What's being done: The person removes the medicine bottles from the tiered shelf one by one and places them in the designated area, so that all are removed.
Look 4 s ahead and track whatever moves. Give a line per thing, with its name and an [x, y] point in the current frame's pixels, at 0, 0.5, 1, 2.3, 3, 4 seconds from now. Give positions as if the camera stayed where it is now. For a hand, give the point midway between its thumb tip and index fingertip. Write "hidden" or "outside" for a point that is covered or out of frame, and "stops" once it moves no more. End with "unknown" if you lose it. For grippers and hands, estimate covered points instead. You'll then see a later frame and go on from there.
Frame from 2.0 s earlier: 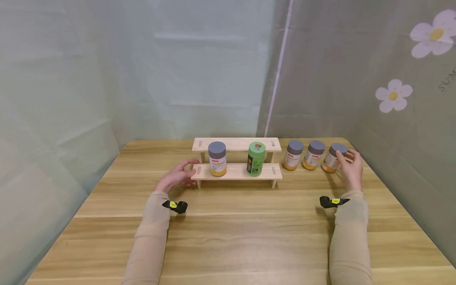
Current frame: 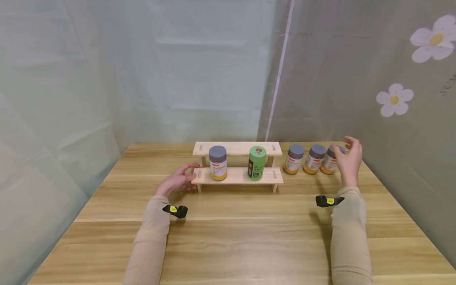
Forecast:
green medicine bottle: [256, 163] [256, 163] [256, 163] [272, 160] [303, 162] [299, 176]
right hand: [333, 140] [302, 135] [261, 150] [267, 151] [300, 154] [293, 169]

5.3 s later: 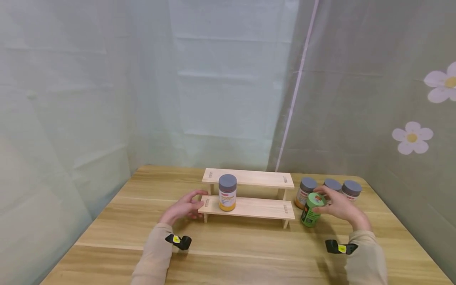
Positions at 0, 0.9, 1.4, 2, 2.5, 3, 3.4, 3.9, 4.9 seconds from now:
right hand: [305, 201] [306, 197] [308, 192] [303, 185] [283, 185] [269, 186] [263, 183] [248, 186] [228, 185]

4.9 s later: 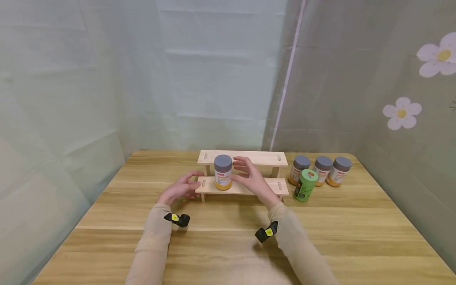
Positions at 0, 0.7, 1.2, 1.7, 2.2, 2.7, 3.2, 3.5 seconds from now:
gray-capped white and orange medicine bottle: [223, 173] [223, 172] [225, 173] [227, 172] [234, 173] [246, 173] [252, 175] [255, 172]
right hand: [223, 167] [216, 166] [217, 166] [219, 165] [226, 165] [238, 165] [244, 168] [247, 165]

